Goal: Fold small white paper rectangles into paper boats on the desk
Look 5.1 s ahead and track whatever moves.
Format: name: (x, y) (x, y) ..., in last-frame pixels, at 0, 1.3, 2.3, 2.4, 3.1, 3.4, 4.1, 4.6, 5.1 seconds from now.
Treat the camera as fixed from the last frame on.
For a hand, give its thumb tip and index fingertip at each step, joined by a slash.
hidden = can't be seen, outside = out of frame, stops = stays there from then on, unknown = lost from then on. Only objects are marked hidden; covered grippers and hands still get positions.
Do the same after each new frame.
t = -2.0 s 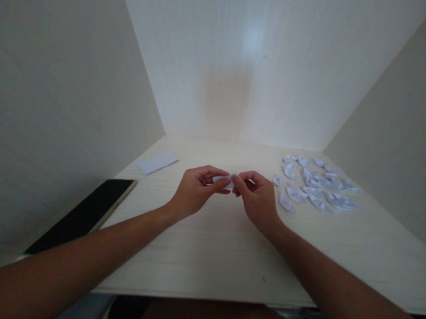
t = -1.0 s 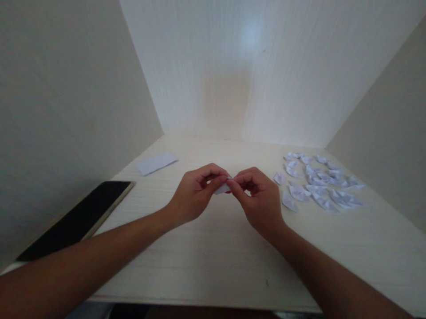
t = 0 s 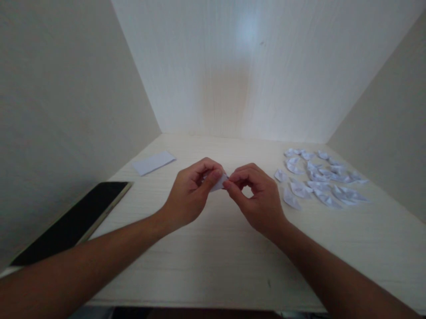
left hand: (224, 173)/(224, 179) (224, 174)/(226, 179) (226, 177)/(224, 185) (226, 178)/(224, 186) (235, 186)/(231, 178) (235, 189)/(228, 175) (234, 190)/(227, 170) (233, 191)/(226, 177) (231, 195)/(225, 183)
right hand: (226, 184)/(229, 186) (227, 184)/(232, 180) (225, 187)/(226, 192) (225, 187)/(226, 193) (235, 182)/(237, 190) (231, 181)/(235, 191) (231, 182)/(235, 191) (229, 184)/(233, 192) (229, 188)/(231, 194)

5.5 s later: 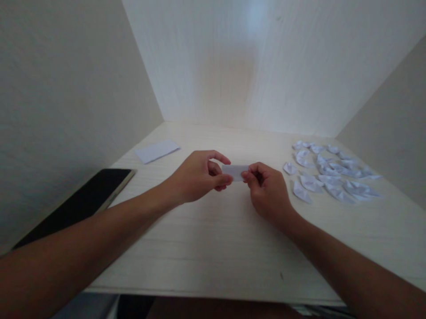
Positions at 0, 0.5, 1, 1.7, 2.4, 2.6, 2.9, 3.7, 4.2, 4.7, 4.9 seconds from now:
small folded white paper: (235, 173) (250, 155) (237, 165) (237, 159) (241, 164) (242, 166) (244, 164) (244, 169) (240, 164) (237, 168) (235, 178)
left hand: (235, 180)/(230, 167) (247, 174)/(242, 170) (235, 161)/(230, 175) (238, 171)/(231, 180) (236, 174)/(229, 182) (237, 176)/(229, 183) (238, 173)/(232, 180) (247, 178)/(238, 170) (241, 172)/(238, 159) (229, 165)/(234, 162) (228, 169)/(236, 168)
right hand: (243, 174)/(244, 181) (254, 158)/(256, 170) (240, 170)/(245, 180) (241, 169)/(239, 180) (241, 169)/(242, 181) (242, 168)/(247, 182) (243, 167)/(249, 181) (247, 167)/(252, 162) (244, 170)/(251, 168) (232, 182)/(240, 168) (233, 185)/(234, 171)

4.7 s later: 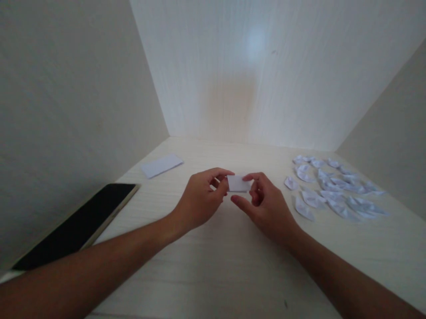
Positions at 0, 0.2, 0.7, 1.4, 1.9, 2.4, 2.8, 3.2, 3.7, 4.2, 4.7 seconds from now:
small folded white paper: (238, 183) (237, 194) (231, 200) (227, 206) (230, 206) (230, 208) stops
left hand: (230, 181)/(236, 177) (230, 184)/(237, 183) (232, 199)/(234, 191) (227, 194)/(224, 191) (230, 200)/(233, 202) (226, 205)/(232, 210) (223, 202)/(227, 212) stops
right hand: (233, 198)/(241, 183) (234, 201)/(236, 187) (241, 199)/(239, 189) (236, 212)/(231, 211) (237, 211)/(232, 214) (237, 210)/(228, 212) (239, 213)/(228, 214) (240, 214)/(229, 214) (239, 214)/(230, 216) (239, 215)/(230, 214) (239, 215)/(235, 215)

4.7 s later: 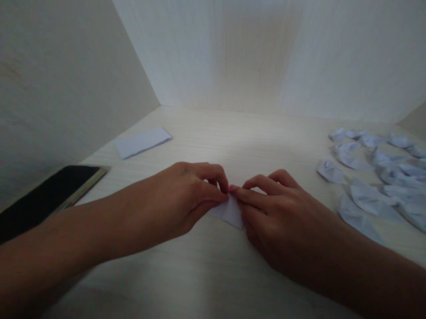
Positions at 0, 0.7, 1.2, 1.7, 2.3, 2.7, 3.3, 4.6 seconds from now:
small folded white paper: (230, 211) (233, 211) (225, 209) (232, 208) (251, 219) (253, 216) (247, 217) (249, 222)
left hand: (223, 199)/(228, 210) (220, 256)/(232, 210) (205, 211)/(210, 209) (221, 204)/(228, 215) (239, 214)/(238, 225) (238, 214)/(237, 227) (240, 212)/(245, 221) (241, 214)/(249, 221)
right hand: (245, 218)/(239, 216) (241, 223)/(238, 216) (240, 222)/(236, 207) (248, 217)/(234, 199) (252, 202)/(252, 194) (255, 197)/(259, 202) (260, 215)/(248, 217) (264, 221)/(250, 228)

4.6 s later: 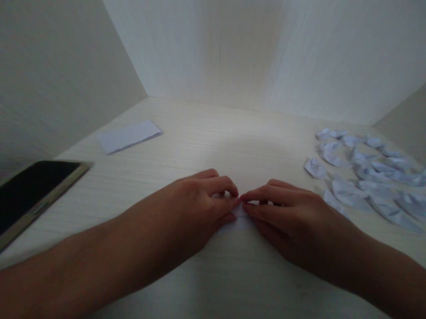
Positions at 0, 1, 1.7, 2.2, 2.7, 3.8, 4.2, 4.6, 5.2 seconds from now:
left hand: (234, 209)/(241, 215) (229, 209)/(241, 216) (223, 212)/(230, 223) (234, 211)/(232, 224) (232, 213)/(230, 229) (239, 217)/(241, 220) (237, 217)/(236, 224) (228, 215)/(235, 224) (227, 221)/(236, 231)
right hand: (256, 215)/(242, 222) (251, 215)/(235, 218) (245, 216)/(237, 214) (245, 193)/(247, 201) (249, 220)/(238, 219) (252, 215)/(242, 220) (250, 214)/(243, 221) (251, 214)/(244, 220) (251, 228)/(242, 230)

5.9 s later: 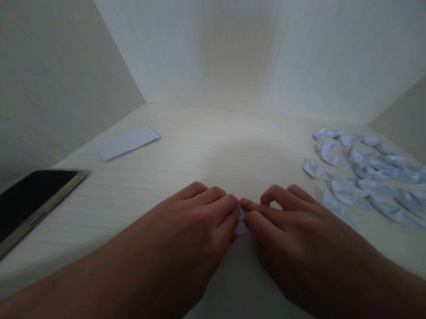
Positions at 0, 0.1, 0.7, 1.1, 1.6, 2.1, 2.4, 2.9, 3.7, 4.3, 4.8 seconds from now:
small folded white paper: (241, 222) (241, 223) (244, 223) (248, 219) (248, 213) (249, 204) (249, 215) hidden hidden hidden hidden
left hand: (222, 235)/(244, 226) (225, 238)/(243, 229) (224, 236)/(246, 229) (232, 233)/(242, 224) (253, 222)/(241, 226) (258, 184)/(252, 177) (277, 163)/(268, 161) unknown
right hand: (258, 234)/(248, 234) (263, 237)/(245, 230) (269, 241)/(248, 229) (283, 254)/(263, 238) (283, 261)/(261, 223) (279, 248)/(261, 212) (282, 249)/(270, 222) unknown

